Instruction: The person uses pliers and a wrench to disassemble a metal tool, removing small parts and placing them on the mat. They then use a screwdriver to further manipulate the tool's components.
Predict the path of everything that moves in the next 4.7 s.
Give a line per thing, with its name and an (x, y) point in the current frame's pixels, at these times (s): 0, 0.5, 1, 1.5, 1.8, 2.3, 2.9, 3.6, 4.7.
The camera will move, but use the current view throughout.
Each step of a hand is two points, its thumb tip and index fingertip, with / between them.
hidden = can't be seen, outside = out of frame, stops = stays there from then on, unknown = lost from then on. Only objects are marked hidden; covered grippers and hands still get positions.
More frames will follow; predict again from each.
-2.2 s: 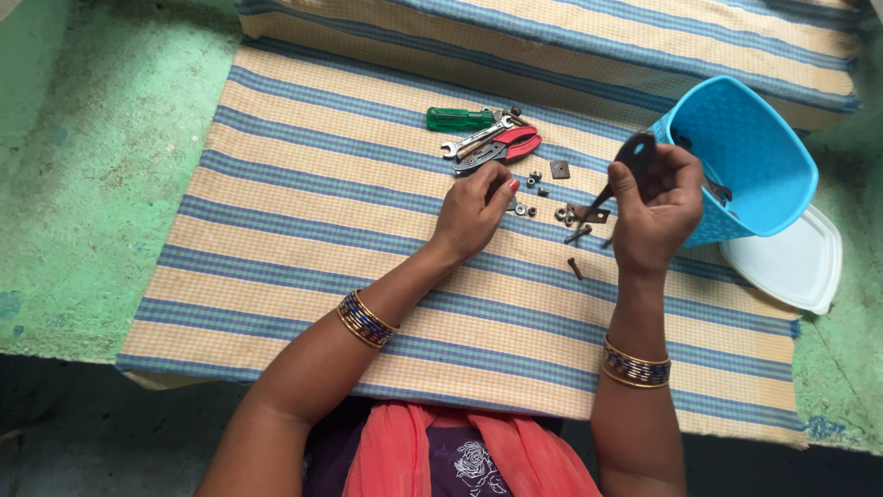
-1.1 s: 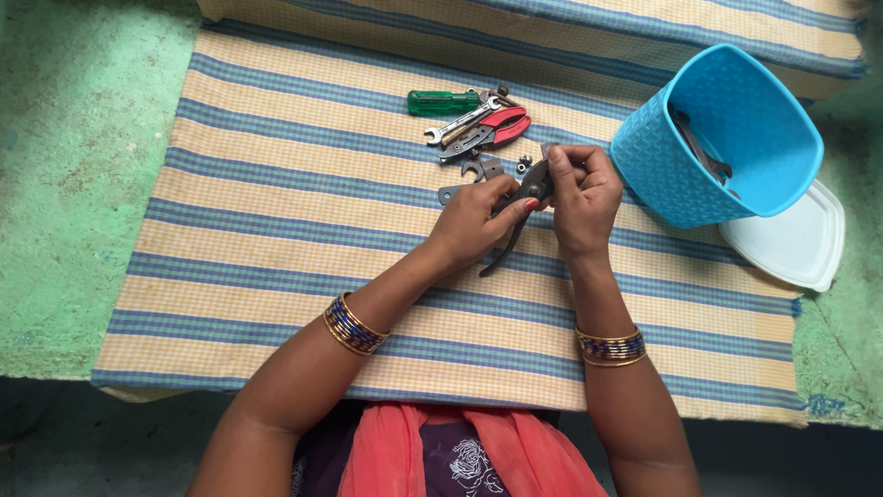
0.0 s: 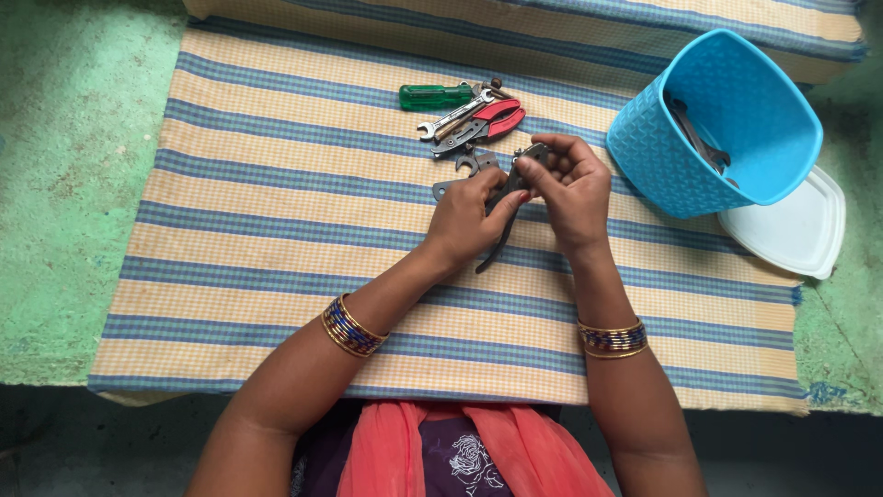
left hand: (527, 195)/(505, 193) (515, 181)/(511, 182) (522, 187)/(515, 196) (513, 177)/(513, 191) (509, 173)/(515, 186) (508, 175)/(518, 183) (510, 181)/(513, 195) stops
right hand: (526, 156)/(532, 137) (527, 155)/(527, 129) (545, 143)/(536, 137) (529, 156)/(530, 134) (531, 162)/(528, 130) (526, 157)/(528, 132) (522, 155)/(528, 134) (537, 144)/(547, 146) (539, 145)/(543, 147)

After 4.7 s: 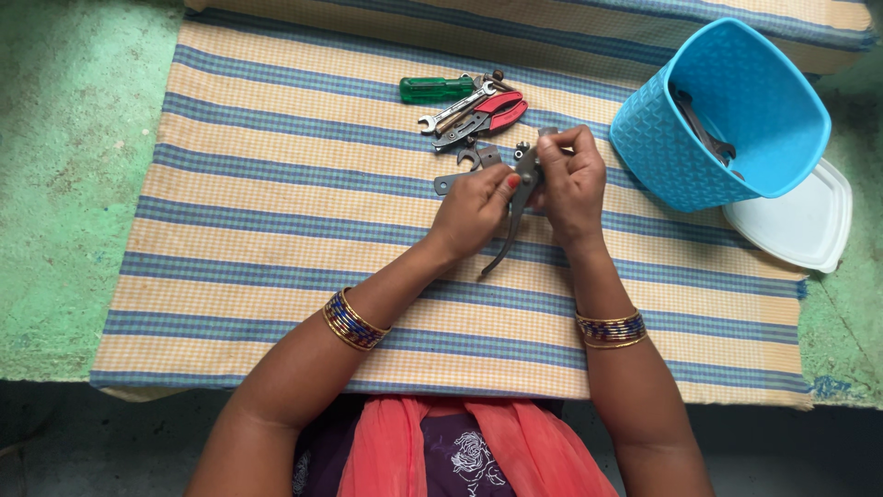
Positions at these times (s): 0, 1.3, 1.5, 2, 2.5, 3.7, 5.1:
right hand: (542, 140)/(546, 142) (545, 135)/(543, 141) (551, 133)/(544, 144) (529, 146)/(536, 134) (557, 133)/(518, 140) (529, 155)/(524, 119) (525, 147)/(523, 126)

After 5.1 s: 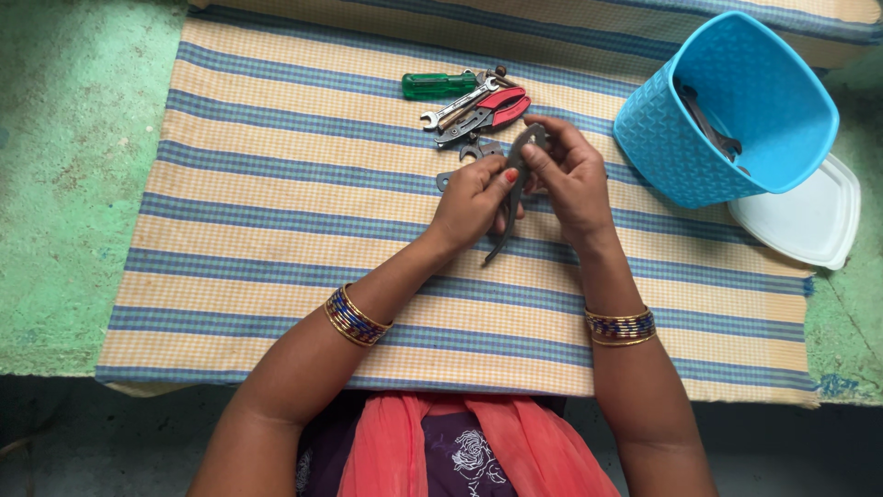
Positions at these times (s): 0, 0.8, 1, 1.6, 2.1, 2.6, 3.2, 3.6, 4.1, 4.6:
left hand: (517, 169)/(525, 182) (514, 168)/(523, 180) (524, 178)/(525, 189) (527, 176)/(520, 183) (521, 170)/(521, 181) (520, 174)/(513, 185) (527, 178)/(518, 186) (529, 184)/(523, 188) (509, 165)/(522, 182) (505, 160)/(525, 173)
right hand: (531, 145)/(530, 123) (529, 146)/(535, 124) (547, 132)/(548, 135) (545, 136)/(547, 139) (532, 141)/(533, 119) (528, 144)/(529, 127) (535, 140)/(533, 137) (551, 131)/(548, 135) (531, 145)/(529, 118) (530, 150)/(526, 112)

